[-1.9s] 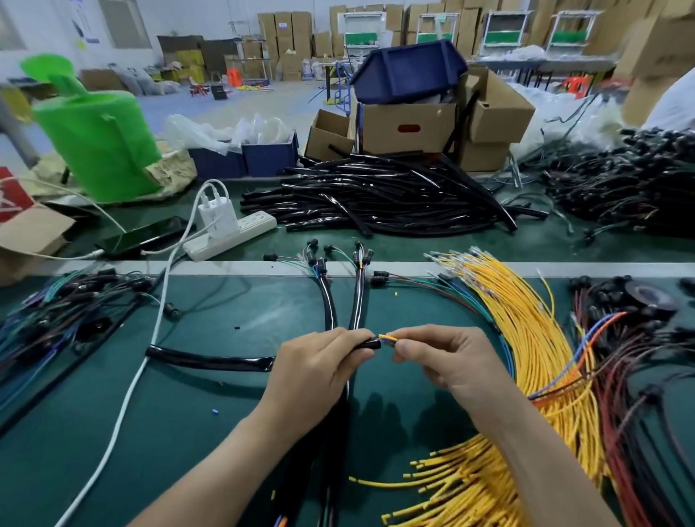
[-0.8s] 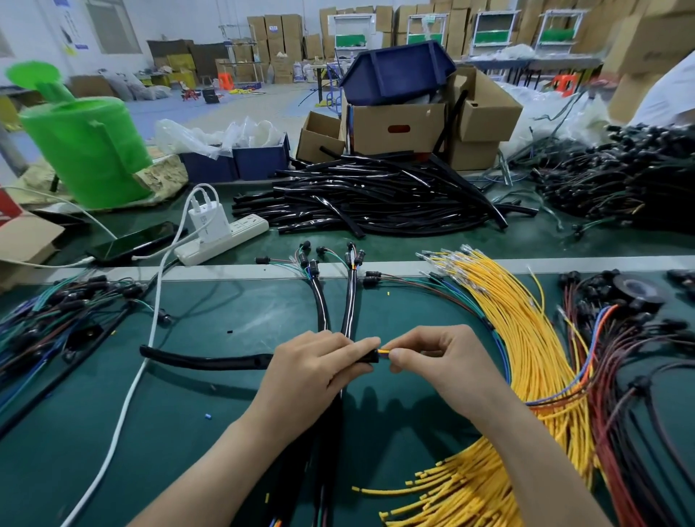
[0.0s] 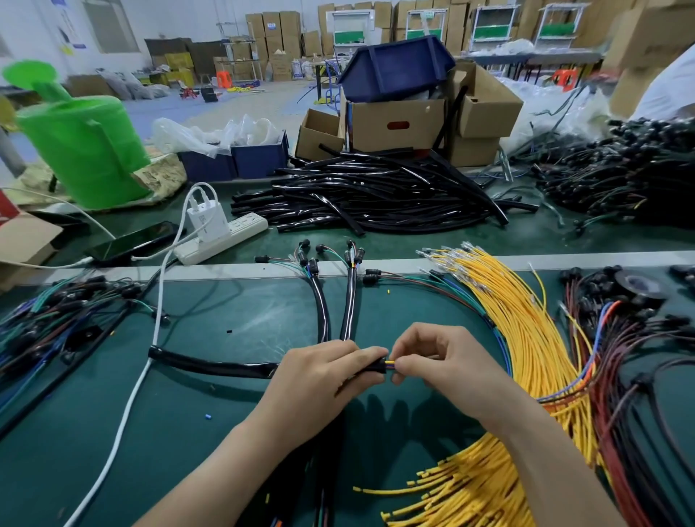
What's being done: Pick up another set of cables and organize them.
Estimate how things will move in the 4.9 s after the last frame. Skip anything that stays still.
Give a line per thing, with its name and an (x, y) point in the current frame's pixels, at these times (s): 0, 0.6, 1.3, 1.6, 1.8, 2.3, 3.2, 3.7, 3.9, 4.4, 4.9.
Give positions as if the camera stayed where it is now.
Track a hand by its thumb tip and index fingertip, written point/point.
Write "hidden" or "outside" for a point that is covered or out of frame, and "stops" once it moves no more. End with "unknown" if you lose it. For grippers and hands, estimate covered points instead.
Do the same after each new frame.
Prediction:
black cable sleeve: (258, 371) (263, 379) (247, 390) (249, 389) (250, 388) (252, 380) (258, 379) (255, 392) (255, 390) (260, 380) (266, 385)
multicolored cable bundle: (541, 400) (534, 402) (536, 402) (533, 398) (533, 397) (532, 395) (544, 394) (537, 394) (536, 395) (529, 394) (520, 400)
left hand: (383, 369)/(385, 351) (388, 376)/(382, 367) (372, 348)/(372, 323) (375, 354)/(381, 336) (377, 355)/(382, 338) (376, 358)/(385, 340) (382, 381)/(392, 353) (380, 363)/(380, 344) (383, 366)/(382, 351) (387, 379)/(387, 360) (390, 376)/(386, 372)
right hand: (394, 365)/(390, 365) (391, 353)/(390, 362) (389, 348)/(389, 353) (391, 356)/(380, 356) (395, 357)/(385, 360) (391, 356)/(390, 364) (392, 359)/(390, 359) (389, 359)/(397, 368) (391, 364)/(400, 372) stops

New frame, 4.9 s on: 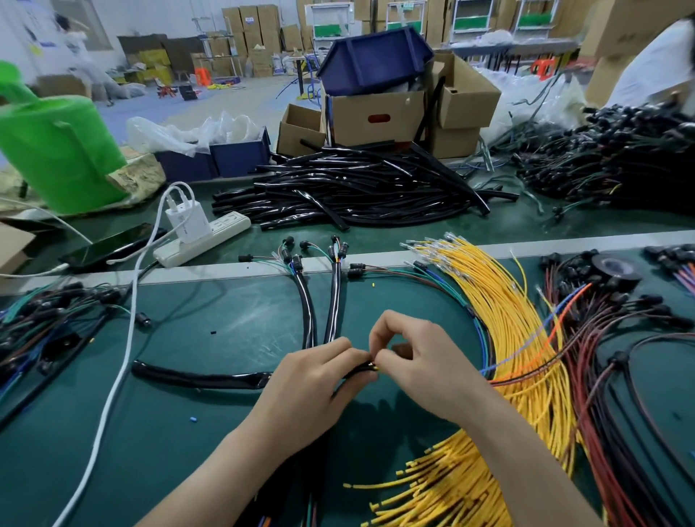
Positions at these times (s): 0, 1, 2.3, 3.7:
black cable sleeve: (250, 381) (152, 418) (312, 363) (342, 349)
multicolored cable bundle: (502, 381) (459, 331) (484, 317) (402, 322)
left hand: (375, 366)/(371, 362) (355, 381)/(342, 370) (348, 385)/(329, 380) (355, 408)/(311, 392)
right hand: (371, 354)/(374, 358) (335, 296)/(333, 300) (273, 365)/(268, 276) (370, 352)/(391, 331)

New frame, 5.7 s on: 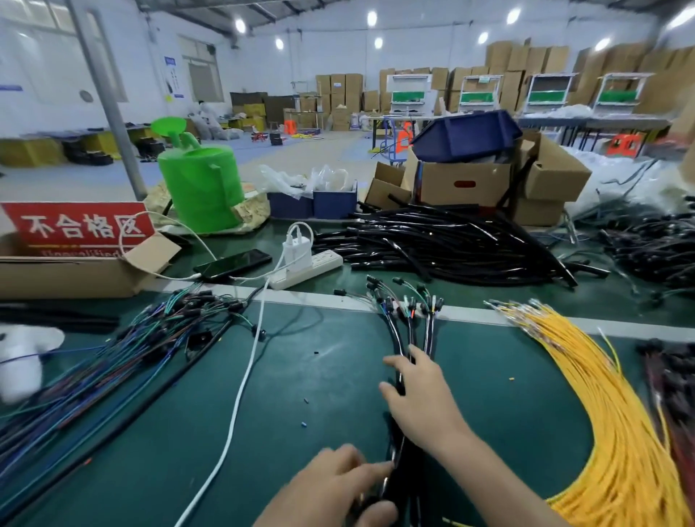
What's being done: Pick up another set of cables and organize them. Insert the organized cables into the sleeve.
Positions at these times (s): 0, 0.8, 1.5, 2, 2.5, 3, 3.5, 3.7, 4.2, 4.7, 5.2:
blue and green cable set: hidden (85, 385) (90, 371) (106, 304) (97, 250) (309, 462) (390, 352) (411, 364) (402, 360) (414, 389) (430, 382)
left hand: (407, 505)/(413, 435) (164, 352)/(160, 351) (132, 311)/(129, 317) (116, 279)/(113, 281) (74, 161)/(90, 170) (300, 390)/(306, 407) (264, 395)/(266, 405) (292, 451)/(294, 460) (295, 406)/(303, 416) (434, 388)/(414, 328) (424, 379)/(435, 371)
right hand: (381, 377)/(382, 350) (372, 390)/(381, 358) (371, 391)/(381, 358) (373, 391)/(381, 358) (370, 392)/(380, 360) (341, 391)/(322, 438) (499, 339)/(544, 340) (542, 283)/(555, 275) (522, 272)/(513, 248) (489, 367)/(519, 333) (467, 358)/(456, 374)

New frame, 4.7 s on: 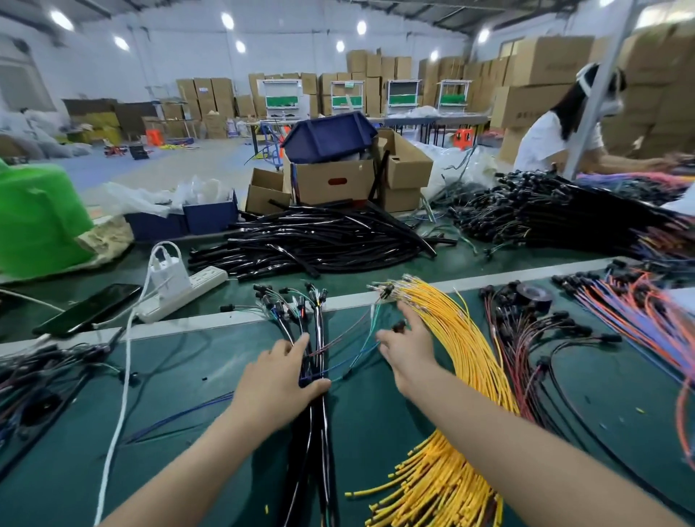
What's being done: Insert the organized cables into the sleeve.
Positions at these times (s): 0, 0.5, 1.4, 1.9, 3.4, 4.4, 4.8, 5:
blue and green cable set: (315, 378) (327, 367) (368, 326) (335, 328) (345, 336) (342, 337) (337, 336) (339, 329)
yellow wire: hidden hidden hidden (476, 337) (351, 313) (346, 314) (342, 312) (344, 305)
left hand: (332, 371)/(306, 321) (319, 365)/(328, 355) (363, 395)/(363, 420) (336, 371)/(349, 383) (341, 378)/(360, 379) (338, 373)/(357, 374) (334, 377)/(353, 377) (335, 371)/(356, 370)
right hand: (376, 338)/(396, 302) (357, 335)/(351, 353) (363, 252)/(360, 252) (467, 333)/(477, 339) (487, 318)/(508, 328) (481, 285)/(479, 296) (496, 314)/(498, 312) (484, 316)/(506, 313)

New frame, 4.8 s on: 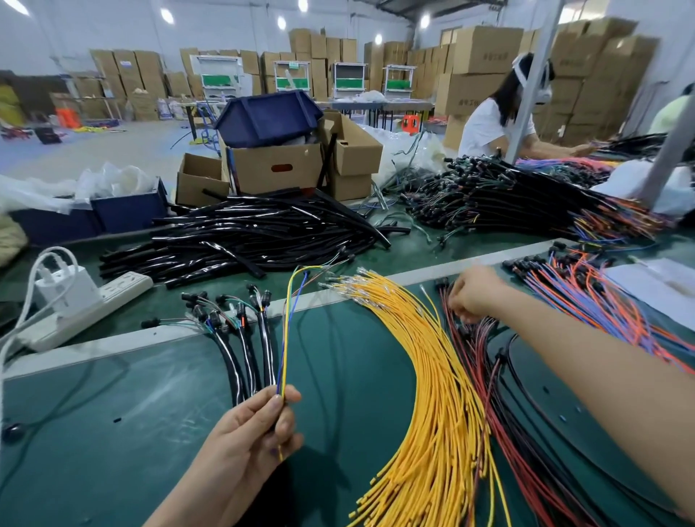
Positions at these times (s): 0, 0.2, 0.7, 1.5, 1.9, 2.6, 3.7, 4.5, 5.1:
blue and green cable set: (282, 353) (285, 345) (281, 349) (273, 355) (271, 352) (280, 356) (267, 346) (270, 342) (266, 347)
yellow wire: (287, 324) (289, 315) (283, 320) (272, 328) (270, 330) (284, 339) (272, 320) (273, 321) (269, 327)
red and black cable: hidden (484, 353) (467, 323) (450, 190) (399, 281) (301, 303) (277, 325) stops
orange and blue cable: hidden hidden hidden hidden hidden hidden (623, 323) (637, 305) (397, 203)
left hand: (281, 403)/(303, 402) (283, 396)/(307, 393) (279, 391)/(300, 390) (283, 402)/(302, 393) (286, 397)/(303, 398) (296, 404)/(319, 387) (287, 408)/(301, 402) (290, 403)/(304, 396) (289, 398)/(296, 394)
right hand: (455, 306)/(456, 304) (443, 308)/(464, 305) (451, 284)/(452, 285) (513, 108)/(497, 111) (429, 195)/(410, 202) (313, 253)/(299, 220) (588, 306)/(589, 308) (592, 255)/(605, 265) (455, 164)/(432, 197)

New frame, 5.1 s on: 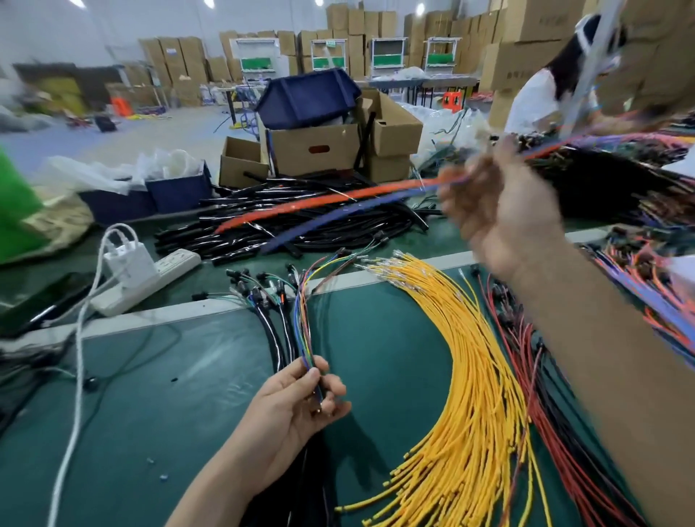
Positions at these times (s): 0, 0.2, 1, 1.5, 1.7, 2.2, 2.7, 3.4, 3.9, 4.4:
blue and green cable set: (300, 324) (302, 319) (337, 328) (361, 313) (359, 312) (363, 309) (356, 308) (355, 309) (356, 307) (392, 296)
yellow wire: (303, 304) (305, 300) (341, 301) (371, 277) (373, 273) (378, 272) (371, 272) (368, 273) (376, 271) (420, 264)
red and black cable: (308, 304) (310, 300) (353, 299) (377, 285) (379, 283) (384, 282) (377, 282) (374, 281) (376, 282) (399, 289)
orange and blue cable: (434, 183) (347, 332) (383, 312) (391, 297) (389, 291) (395, 290) (391, 288) (388, 291) (391, 292) (424, 286)
left hand: (321, 372)/(328, 369) (328, 371)/(329, 372) (338, 380)/(354, 395) (312, 365)/(325, 361) (309, 364)/(320, 357) (301, 367)/(310, 343) (312, 376)/(316, 346) (300, 368)/(319, 344) (304, 364)/(313, 348) (283, 263)/(286, 250)
right hand: (499, 140)/(472, 175) (386, 247)/(389, 282) (333, 341)/(322, 351) (354, 309)/(347, 322) (340, 325)/(341, 324) (349, 315)/(347, 316) (332, 323)/(334, 321) (335, 323)/(335, 323) (331, 326)/(332, 327) (355, 327)/(361, 325)

